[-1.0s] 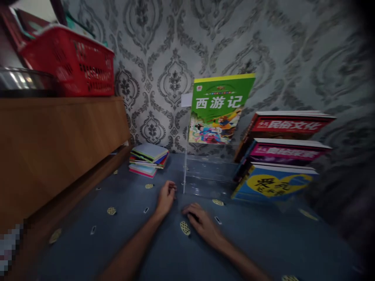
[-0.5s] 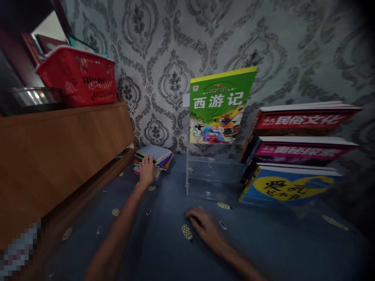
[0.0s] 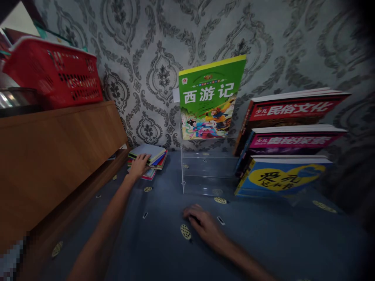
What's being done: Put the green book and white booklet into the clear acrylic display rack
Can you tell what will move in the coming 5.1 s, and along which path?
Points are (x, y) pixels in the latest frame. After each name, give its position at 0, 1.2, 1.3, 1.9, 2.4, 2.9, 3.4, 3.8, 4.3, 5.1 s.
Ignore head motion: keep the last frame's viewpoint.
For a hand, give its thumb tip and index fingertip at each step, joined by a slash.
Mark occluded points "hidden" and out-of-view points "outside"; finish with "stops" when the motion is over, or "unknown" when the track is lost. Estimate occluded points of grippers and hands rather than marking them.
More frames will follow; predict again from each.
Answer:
white booklet: (148, 152) (147, 153) (147, 153) (147, 155) (148, 172) (152, 218) (165, 262) (167, 249) (163, 226) (165, 256)
left hand: (148, 167)/(151, 155) (149, 167)/(149, 157) (150, 168)/(149, 157) (149, 165)/(151, 161) (140, 191)/(147, 185) (143, 245)/(156, 238) outside (150, 257)/(156, 233) (164, 226)/(162, 204) (166, 220)/(165, 203)
right hand: (189, 216)/(184, 220) (190, 216)/(185, 221) (190, 216)/(185, 221) (190, 216)/(183, 219) (189, 217)/(182, 220) (170, 248)/(163, 225) (148, 229)/(145, 212) (160, 225)/(160, 205) (161, 226)/(161, 205) (170, 232)/(167, 213)

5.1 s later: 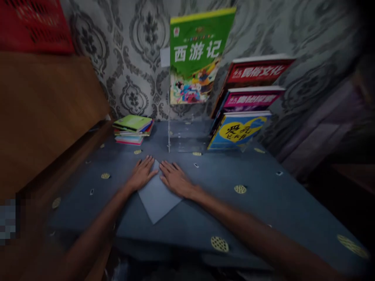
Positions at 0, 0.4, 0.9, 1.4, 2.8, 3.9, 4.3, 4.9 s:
white booklet: (157, 193) (156, 194) (153, 188) (155, 191) (160, 171) (167, 190) (166, 189) (164, 188)
left hand: (157, 170)/(155, 160) (157, 171)/(156, 161) (176, 200)/(175, 181) (143, 184)/(142, 174) (143, 167)/(147, 171) (152, 181)/(147, 165) (152, 182)/(148, 168) (146, 175)/(140, 163)
right hand: (161, 177)/(158, 166) (170, 194)/(165, 182) (175, 192)/(171, 193) (165, 215)/(160, 198) (173, 174)/(172, 175) (167, 168)/(163, 162) (170, 189)/(169, 171) (175, 211)/(172, 182)

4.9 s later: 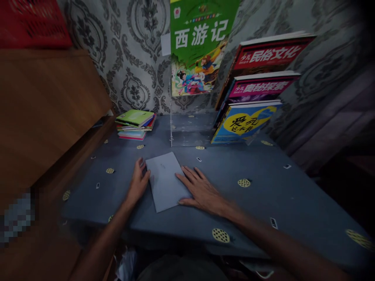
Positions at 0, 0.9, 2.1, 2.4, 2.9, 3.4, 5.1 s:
white booklet: (167, 181) (167, 168) (169, 162) (169, 162) (170, 164) (171, 166) (173, 158)
left hand: (149, 169)/(143, 157) (156, 161)/(157, 158) (157, 156)/(160, 151) (156, 156)/(160, 151) (157, 158)/(160, 152) (157, 159)/(161, 155) (157, 156)/(157, 158)
right hand: (178, 203)/(175, 175) (178, 176)/(176, 156) (183, 163)/(179, 150) (182, 164)/(179, 151) (184, 165)/(179, 152) (185, 165)/(180, 152) (192, 159)/(185, 156)

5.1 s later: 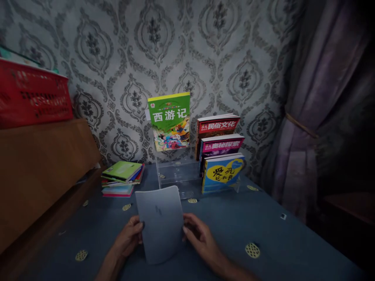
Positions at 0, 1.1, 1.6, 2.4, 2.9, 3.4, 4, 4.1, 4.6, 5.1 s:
white booklet: (161, 224) (161, 232) (158, 230) (180, 164) (176, 172) (175, 177) (175, 176) (175, 176) (176, 179) (177, 180)
left hand: (142, 224)/(143, 225) (143, 242)/(145, 238) (140, 240)/(145, 227) (168, 165)/(167, 168) (164, 177)/(165, 178) (161, 179)/(162, 179) (162, 179)/(160, 181) (162, 180)/(161, 182) (164, 183)/(161, 184) (163, 183)/(159, 193)
right hand: (181, 225)/(175, 220) (182, 233)/(177, 227) (183, 232)/(177, 229) (198, 178)/(195, 170) (191, 187)/(189, 182) (192, 184)/(188, 185) (191, 182)/(186, 179) (191, 182)/(187, 178) (192, 185)/(188, 180) (192, 185)/(189, 186)

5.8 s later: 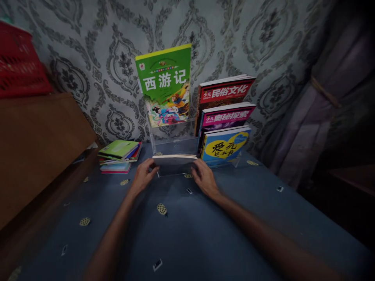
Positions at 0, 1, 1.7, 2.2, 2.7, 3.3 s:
light green book: (119, 149) (118, 148) (121, 165) (139, 223) (138, 228) (141, 228)
left hand: (158, 166)/(159, 167) (125, 156)/(123, 151) (121, 187)/(124, 178) (158, 266)/(160, 241) (140, 213)/(143, 198) (126, 220)/(126, 200)
right hand: (193, 167)/(188, 163) (190, 177)/(185, 178) (189, 180)/(182, 181) (173, 200)/(166, 200) (158, 230)/(149, 220) (160, 231)/(151, 220)

